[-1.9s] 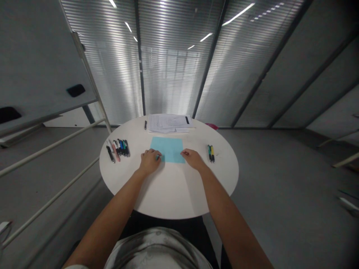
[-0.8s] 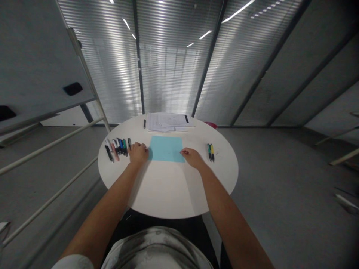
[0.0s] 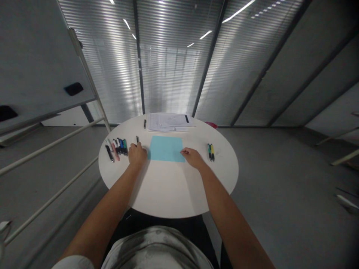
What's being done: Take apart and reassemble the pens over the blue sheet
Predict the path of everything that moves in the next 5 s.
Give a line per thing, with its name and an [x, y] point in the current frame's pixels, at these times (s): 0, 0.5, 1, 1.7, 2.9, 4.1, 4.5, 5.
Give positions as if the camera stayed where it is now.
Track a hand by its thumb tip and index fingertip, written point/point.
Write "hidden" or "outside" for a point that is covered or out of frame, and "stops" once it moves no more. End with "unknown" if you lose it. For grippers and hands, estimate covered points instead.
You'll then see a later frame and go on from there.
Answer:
black pen (barrel): [139, 143] [137, 143] [156, 139] [170, 141] [170, 147] stops
left hand: [144, 149]/[140, 144] [141, 150]/[139, 147] [148, 144]/[149, 144] [160, 141]/[160, 141] [159, 146]/[158, 147] stops
right hand: [183, 153]/[181, 154] [183, 153]/[181, 154] [183, 146]/[181, 147] [183, 138]/[182, 145] [182, 143]/[180, 147] [179, 144]/[178, 146] [179, 145]/[177, 146] [177, 146]/[179, 144]

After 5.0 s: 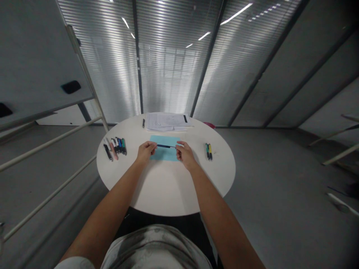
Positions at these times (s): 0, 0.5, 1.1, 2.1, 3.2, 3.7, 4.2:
black pen (barrel): [167, 146] [167, 147] [167, 146] [174, 144] [177, 145] [177, 145] [186, 145]
right hand: [176, 145]/[178, 143] [175, 146]/[177, 144] [177, 145]/[177, 144] [183, 144]/[182, 144] [185, 142]/[185, 143] [186, 142]/[184, 143] [195, 141]/[193, 143]

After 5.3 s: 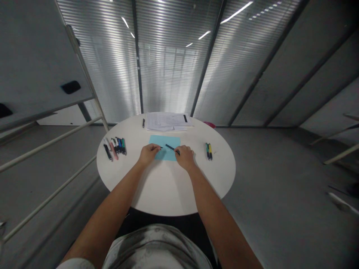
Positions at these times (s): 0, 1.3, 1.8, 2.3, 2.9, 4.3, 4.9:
black pen (barrel): [173, 149] [173, 149] [173, 149] [173, 149] [173, 149] [182, 140] [179, 143]
left hand: [160, 148]/[160, 149] [159, 154]/[161, 153] [148, 152]/[151, 150] [149, 152]/[150, 150] [149, 152]/[151, 150] [157, 144]/[158, 144] [157, 142]/[158, 141]
right hand: [176, 153]/[175, 152] [169, 155]/[169, 155] [185, 150]/[183, 149] [186, 151]/[183, 152] [177, 151]/[176, 148] [186, 144]/[184, 139] [179, 145]/[178, 143]

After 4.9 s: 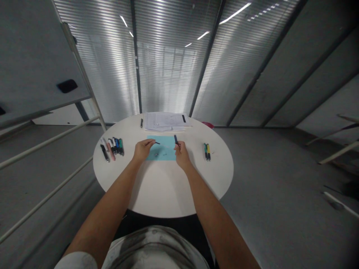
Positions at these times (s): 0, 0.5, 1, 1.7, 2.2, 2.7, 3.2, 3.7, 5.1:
black pen (barrel): [177, 143] [173, 147] [170, 151] [169, 152] [170, 152] [169, 152] [169, 152] [168, 152] [172, 147]
left hand: [155, 142]/[155, 141] [153, 139]/[152, 138] [151, 139]/[148, 138] [150, 139]/[148, 138] [149, 139]/[147, 138] [150, 139]/[148, 138] [150, 139]/[147, 138] [151, 139]/[148, 138] [164, 153]/[164, 151]
right hand: [177, 145]/[176, 144] [173, 148]/[170, 144] [170, 151]/[165, 145] [169, 152]/[165, 147] [169, 153]/[165, 148] [168, 153]/[164, 148] [169, 153]/[165, 148] [169, 153]/[165, 148] [173, 149]/[171, 146]

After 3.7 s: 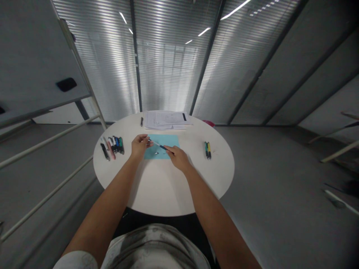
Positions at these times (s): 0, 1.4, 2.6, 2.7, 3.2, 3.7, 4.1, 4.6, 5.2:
small pen spring: [165, 153] hidden hidden hidden [158, 140] [158, 141] [158, 141] [158, 142] hidden
left hand: [150, 137]/[147, 136] [163, 151]/[163, 149] [162, 151]/[163, 152] [161, 149]/[163, 149] [158, 142]/[157, 141] [158, 143]/[157, 141] [157, 143]/[157, 141] [158, 144]/[158, 143] [160, 146]/[159, 143]

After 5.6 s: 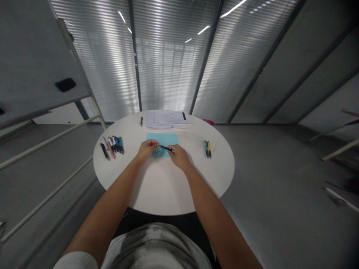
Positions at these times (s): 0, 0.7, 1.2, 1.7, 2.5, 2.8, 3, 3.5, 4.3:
silver pen tip cone: [156, 152] [156, 152] hidden hidden [157, 140] [157, 140] [158, 141] [159, 144] hidden

